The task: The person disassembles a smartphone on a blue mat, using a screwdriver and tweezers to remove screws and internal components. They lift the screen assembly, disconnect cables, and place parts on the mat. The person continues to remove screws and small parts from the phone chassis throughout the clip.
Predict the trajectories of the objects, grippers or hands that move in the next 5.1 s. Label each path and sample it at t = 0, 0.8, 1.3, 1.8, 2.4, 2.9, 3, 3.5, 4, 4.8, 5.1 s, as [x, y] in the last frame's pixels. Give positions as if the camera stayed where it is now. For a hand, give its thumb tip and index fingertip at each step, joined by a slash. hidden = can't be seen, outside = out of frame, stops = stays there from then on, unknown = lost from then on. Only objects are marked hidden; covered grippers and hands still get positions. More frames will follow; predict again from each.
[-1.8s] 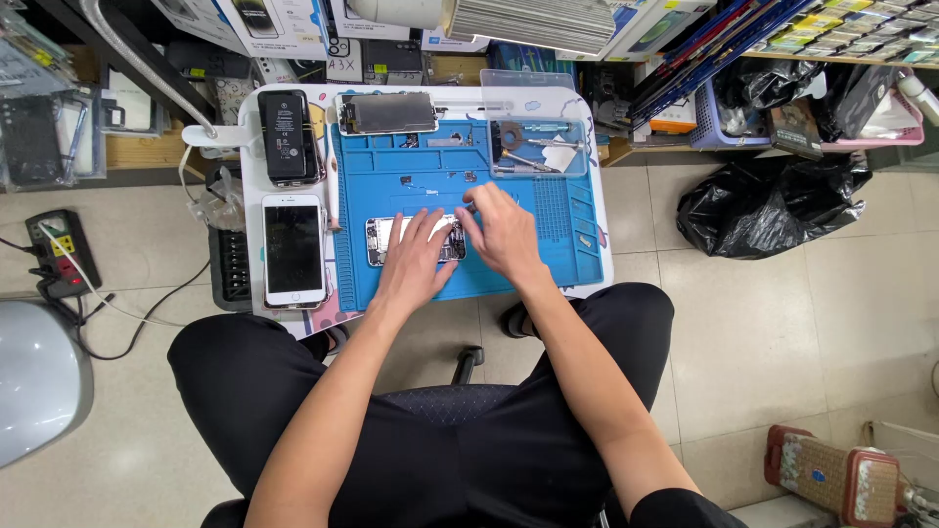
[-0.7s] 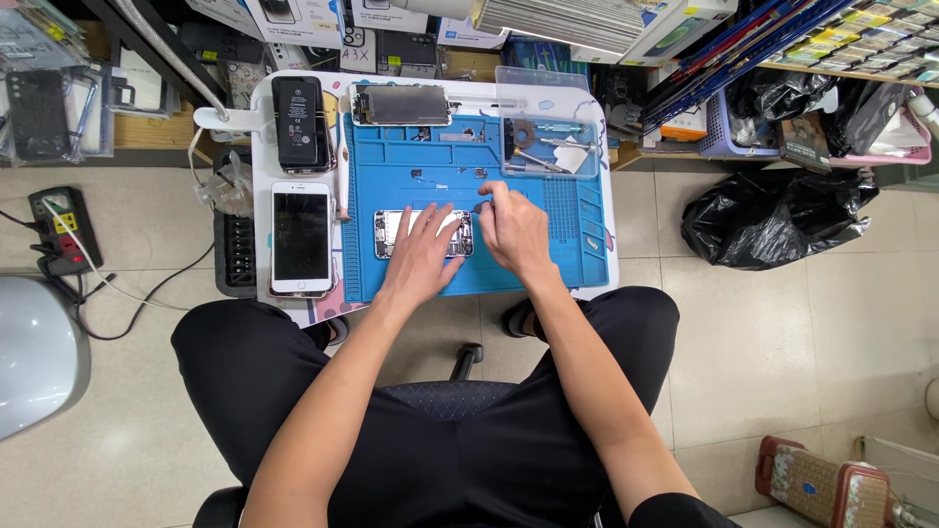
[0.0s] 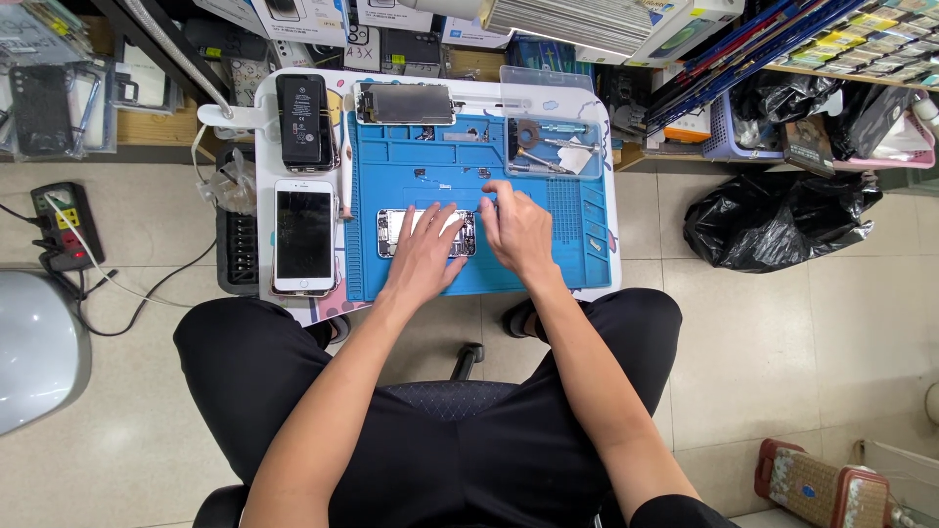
silver precision screwdriver: [486, 204] [488, 207] [489, 202] [491, 201] [508, 201] [512, 201] [511, 199] [509, 203] [570, 150] hidden hidden
left hand: [462, 260]/[459, 223] [462, 261]/[459, 223] [465, 259]/[458, 220] [461, 259]/[459, 221] [466, 257]/[459, 219] [465, 227]/[463, 218] stops
right hand: [487, 199]/[488, 191] [493, 203]/[490, 197] [480, 205]/[484, 188] [486, 214]/[486, 191] [498, 209]/[512, 187] [501, 204]/[520, 187] [498, 203]/[518, 184] [493, 207]/[512, 189] [560, 151]/[573, 145] [528, 204]/[536, 199] [526, 220]/[518, 213]

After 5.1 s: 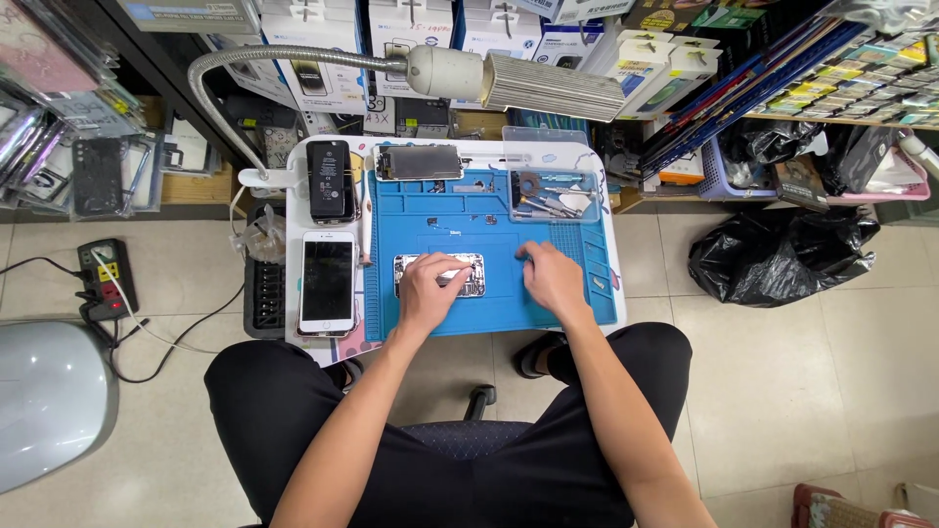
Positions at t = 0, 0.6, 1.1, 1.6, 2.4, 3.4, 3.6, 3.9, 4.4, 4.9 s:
right hand: [529, 264]/[521, 258] [519, 254]/[524, 235] [495, 262]/[501, 257] [492, 263]/[492, 262] stops

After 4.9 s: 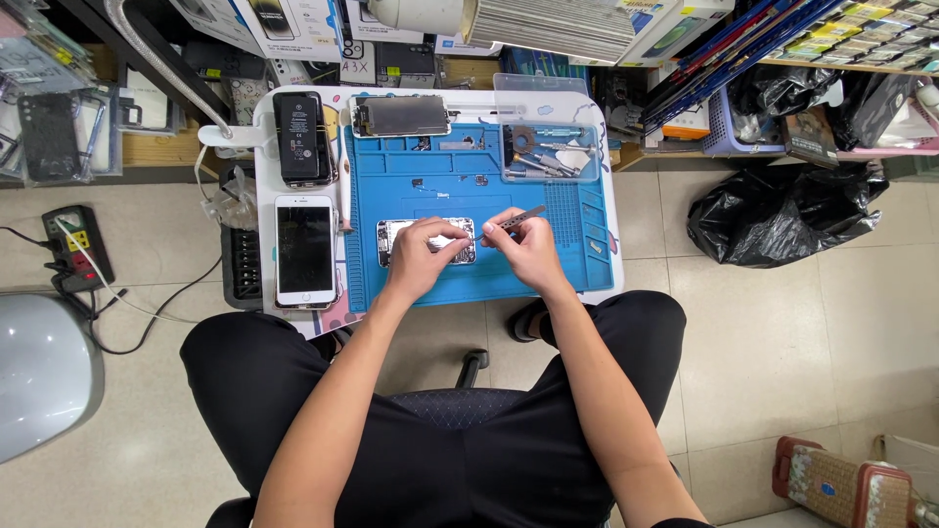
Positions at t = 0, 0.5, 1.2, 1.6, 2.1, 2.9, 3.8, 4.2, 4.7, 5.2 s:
metal tweezers: [514, 220] [512, 221] [514, 220] [515, 220] [516, 220] [516, 219] [465, 199] [433, 179] stops
left hand: [466, 241]/[467, 239] [463, 239]/[466, 234] [462, 239]/[469, 237] [463, 239]/[469, 237] [463, 238]/[468, 237] [465, 240]/[469, 227] [470, 267]/[452, 239] [463, 265]/[449, 223] stops
right hand: [483, 226]/[483, 230] [482, 224]/[480, 227] [486, 225]/[482, 229] [486, 225]/[482, 230] [486, 224]/[485, 230] [486, 221]/[484, 226] [443, 195]/[444, 192] [409, 179]/[408, 176] stops

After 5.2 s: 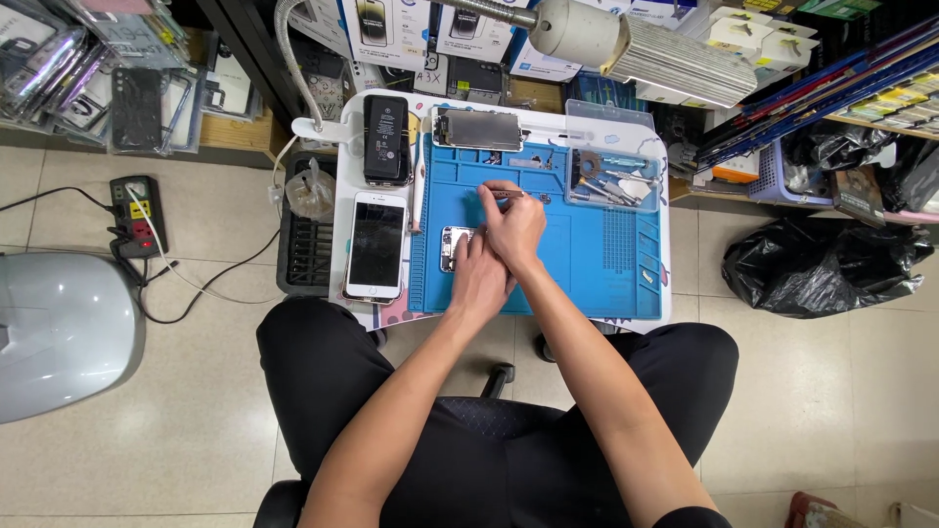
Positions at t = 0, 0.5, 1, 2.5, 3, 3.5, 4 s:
metal tweezers: [506, 194] [593, 251] [567, 244] [559, 245] stops
right hand: [482, 191]/[482, 186] [573, 247]/[575, 245] [545, 244]/[547, 244] stops

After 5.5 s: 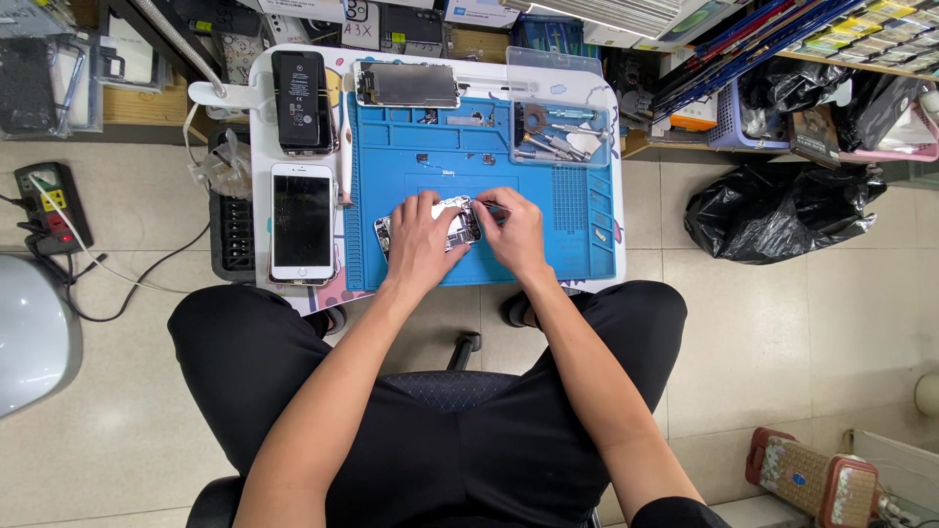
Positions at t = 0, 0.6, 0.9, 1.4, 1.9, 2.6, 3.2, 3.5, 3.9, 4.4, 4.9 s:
metal tweezers: [494, 208] [489, 206] [490, 202] [503, 204] [500, 208] [512, 204] [513, 199] [512, 197] [513, 190] [458, 148] [446, 143]
left hand: [465, 249]/[455, 214] [465, 249]/[455, 214] [465, 248]/[456, 213] [462, 219]/[459, 202] [462, 209]/[468, 196] [455, 202]/[454, 188] [458, 204]/[456, 190] [457, 204]/[456, 189] [463, 202]/[458, 185] [457, 192]/[468, 191] [444, 196]/[462, 194]
right hand: [477, 203]/[477, 201] [474, 202]/[476, 201] [476, 200]/[476, 201] [479, 202]/[480, 201] [478, 205]/[476, 203] [479, 200]/[480, 197] [483, 197]/[482, 199] [482, 196]/[480, 197] [488, 183]/[487, 187] [438, 146]/[436, 161] [429, 145]/[427, 160]

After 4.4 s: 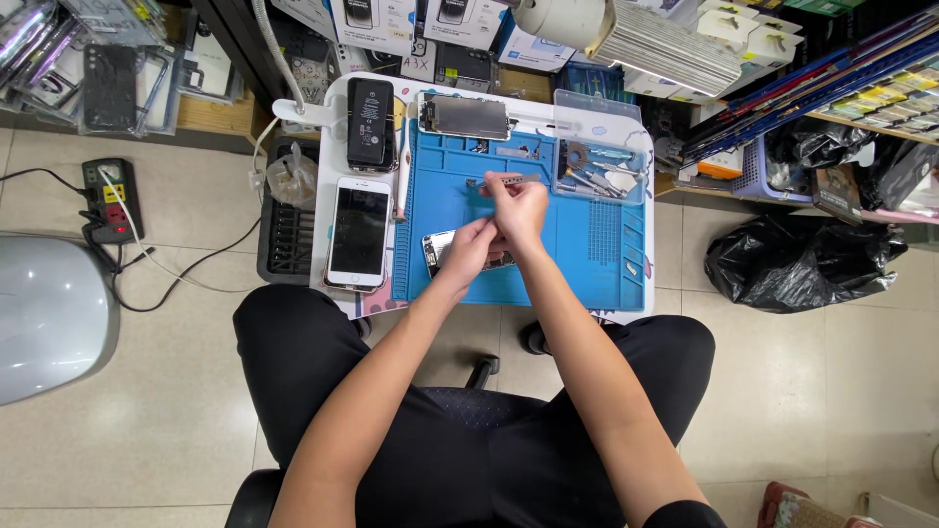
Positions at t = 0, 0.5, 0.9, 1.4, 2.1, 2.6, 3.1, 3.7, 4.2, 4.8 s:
opened smartphone chassis: [469, 248] [469, 252] [471, 252] [470, 252] [472, 254] [469, 250] [470, 250] [468, 249] [473, 251] [494, 257]
metal tweezers: [506, 180] [496, 175] [498, 175] [558, 200] [566, 242] [571, 248] stops
left hand: [498, 221]/[507, 221] [485, 223]/[501, 223] [482, 223]/[498, 223] [498, 247]/[497, 232] [485, 275]/[480, 230] [492, 268]/[498, 226] [493, 268]/[494, 231] [495, 272]/[492, 234] [470, 278]/[476, 229] [485, 245]/[491, 217]
right hand: [488, 177]/[483, 190] [479, 175]/[476, 188] [478, 175]/[477, 186] [538, 193]/[532, 190] [560, 248]/[567, 242] [573, 253]/[574, 250] [575, 253]/[575, 249] [574, 251]/[574, 248] [582, 241]/[579, 240] [612, 208]/[610, 200]

